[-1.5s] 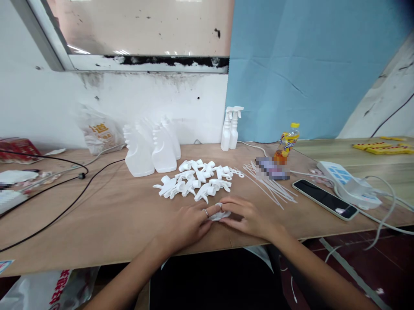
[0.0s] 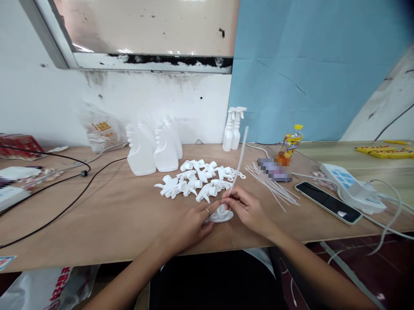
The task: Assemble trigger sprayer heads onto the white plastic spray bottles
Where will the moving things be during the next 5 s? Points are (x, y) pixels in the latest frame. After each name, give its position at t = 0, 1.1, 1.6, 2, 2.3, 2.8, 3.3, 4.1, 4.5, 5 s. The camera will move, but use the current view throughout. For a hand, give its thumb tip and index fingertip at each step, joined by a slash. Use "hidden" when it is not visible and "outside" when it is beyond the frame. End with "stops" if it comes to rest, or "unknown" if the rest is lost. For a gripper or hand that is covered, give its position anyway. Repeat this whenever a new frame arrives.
white trigger sprayer head: (221, 214) (221, 215) (218, 206) (253, 189) (295, 168) (323, 169) (307, 170) (238, 199) stops
thin translucent dip tube: (239, 162) (225, 168) (205, 162) (234, 160) (240, 153) (259, 166) (246, 169) hidden hidden hidden
white plastic spray bottle: (166, 152) (166, 152) (166, 152) (166, 152) (169, 153) (156, 188) (155, 190) (181, 205) stops
left hand: (217, 225)/(229, 202) (217, 223)/(229, 203) (216, 216)/(220, 197) (190, 147)/(178, 136) (181, 142)/(165, 133) (188, 191)/(189, 176) (186, 194)/(190, 179) (208, 218)/(222, 205) stops
right hand: (232, 200)/(230, 201) (226, 203)/(232, 211) (227, 217)/(223, 192) (256, 195)/(255, 179) (291, 173)/(285, 165) (332, 172)/(319, 168) (314, 174)/(301, 171) (235, 210)/(239, 192) (235, 207)/(239, 193) (232, 208)/(237, 191)

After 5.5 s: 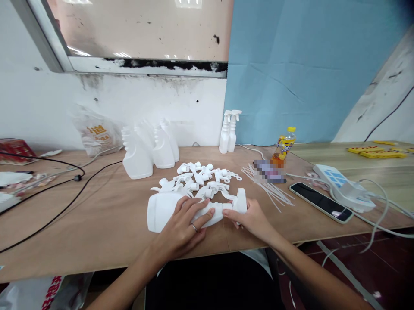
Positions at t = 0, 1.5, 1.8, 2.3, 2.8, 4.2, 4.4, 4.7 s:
white trigger sprayer head: (237, 202) (281, 192) (226, 105) (211, 116) (219, 116) stops
white plastic spray bottle: (179, 212) (213, 203) (202, 150) (210, 136) (217, 137) (217, 141) stops
white trigger sprayer head: (205, 192) (205, 192) (205, 192) (205, 192) (205, 192) (205, 192) (205, 191) (214, 212)
left hand: (205, 224)/(220, 212) (192, 213)/(200, 193) (198, 157)/(195, 152) (218, 147)/(212, 144) (225, 146)/(221, 145) (217, 231)/(219, 214) (215, 222)/(214, 207) (214, 224)/(214, 222)
right hand: (227, 212)/(234, 212) (262, 202)/(261, 184) (250, 172)/(248, 171) (245, 184)/(241, 182) (244, 185)/(241, 183) (246, 188)/(246, 190) (245, 199)/(246, 204) (235, 215)/(228, 215)

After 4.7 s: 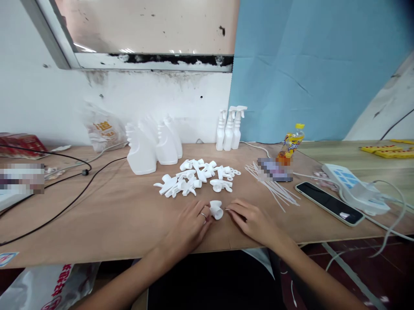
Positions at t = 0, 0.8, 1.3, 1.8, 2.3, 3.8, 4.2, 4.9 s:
white trigger sprayer head: (215, 209) (222, 221) (220, 219) (220, 218) (220, 219) (219, 223) (278, 174) (298, 167)
thin translucent dip tube: hidden hidden hidden (257, 180) (251, 162) (205, 188) (238, 166) (240, 168)
white plastic spray bottle: (141, 155) (141, 155) (141, 155) (141, 155) (141, 155) (141, 155) (140, 154) (168, 177)
left hand: (215, 221)/(215, 220) (219, 229)/(226, 217) (220, 230)/(223, 217) (219, 228)/(223, 208) (221, 229)/(225, 211) (221, 222)/(219, 214) (157, 152)/(137, 141) (175, 191)/(168, 167)
right hand: (237, 213)/(230, 213) (228, 232)/(224, 218) (236, 221)/(229, 204) (280, 195)/(282, 202) (237, 195)/(235, 198) (231, 215)/(214, 209) (269, 180)/(274, 171) (301, 172)/(290, 174)

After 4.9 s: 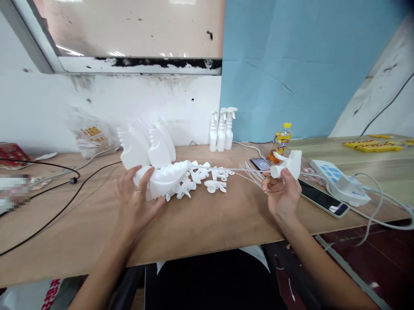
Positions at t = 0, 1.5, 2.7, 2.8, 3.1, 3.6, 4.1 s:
white trigger sprayer head: (288, 164) (234, 188) (234, 192) stops
white plastic spray bottle: (162, 181) (187, 200) (186, 202) stops
left hand: (169, 194)/(161, 171) (187, 215)/(196, 190) stops
right hand: (290, 170)/(281, 172) (235, 199)/(234, 179) (234, 202)/(238, 185) (235, 197)/(237, 186) (234, 197)/(237, 184) (234, 198)/(236, 184) (231, 203)/(232, 187)

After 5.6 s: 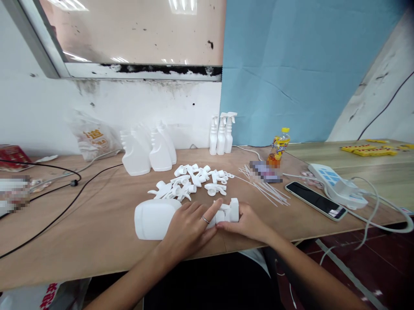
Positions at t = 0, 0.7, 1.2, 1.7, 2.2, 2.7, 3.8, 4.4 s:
white trigger sprayer head: (230, 210) (199, 104) (204, 122) stops
white plastic spray bottle: (169, 220) (193, 147) (203, 142) (206, 139) (206, 143) stops
white trigger sprayer head: (215, 189) (215, 189) (215, 189) (215, 189) (215, 189) (216, 189) (211, 222) (214, 223)
left hand: (222, 223)/(226, 200) (197, 152)/(191, 144) (213, 145)/(201, 140) (215, 144)/(211, 143) (220, 177)/(220, 173) (216, 200)/(223, 192) (213, 213)/(217, 221) (213, 231)/(214, 222)
right hand: (222, 227)/(225, 219) (236, 170)/(235, 173) (236, 182)/(229, 177) (235, 182)/(229, 177) (237, 176)/(234, 176) (236, 172)/(236, 172) (222, 224)/(213, 226) (220, 230)/(214, 218)

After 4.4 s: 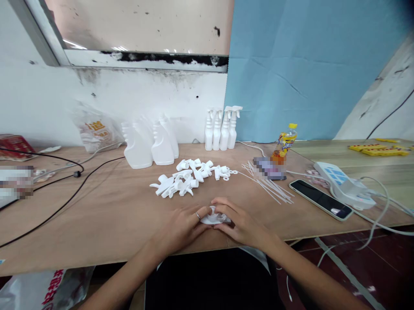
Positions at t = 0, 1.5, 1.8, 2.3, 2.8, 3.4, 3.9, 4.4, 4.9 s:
white trigger sprayer head: (215, 218) (218, 217) (218, 218) (217, 218) (213, 218) (224, 200) (254, 176) (266, 168) (239, 187)
thin translucent dip tube: hidden (264, 159) (280, 171) (239, 174) (206, 191) (202, 181) (228, 157) (215, 156) (223, 192)
white plastic spray bottle: (138, 150) (138, 150) (138, 150) (138, 150) (138, 150) (138, 150) (138, 149) (135, 172) (172, 197)
left hand: (215, 226)/(216, 217) (217, 227)/(219, 209) (220, 223)/(222, 212) (220, 224)/(222, 207) (219, 223)/(218, 218) (204, 201)/(201, 185) (151, 143)/(133, 141) (158, 181)/(149, 162) (189, 206)/(198, 183)
right hand: (222, 225)/(216, 213) (269, 180)/(271, 181) (235, 197)/(236, 200) (220, 202)/(222, 208) (214, 210)/(221, 217) (227, 208)/(236, 203) (257, 179)/(262, 175) (273, 175)/(274, 170) (250, 192)/(247, 183)

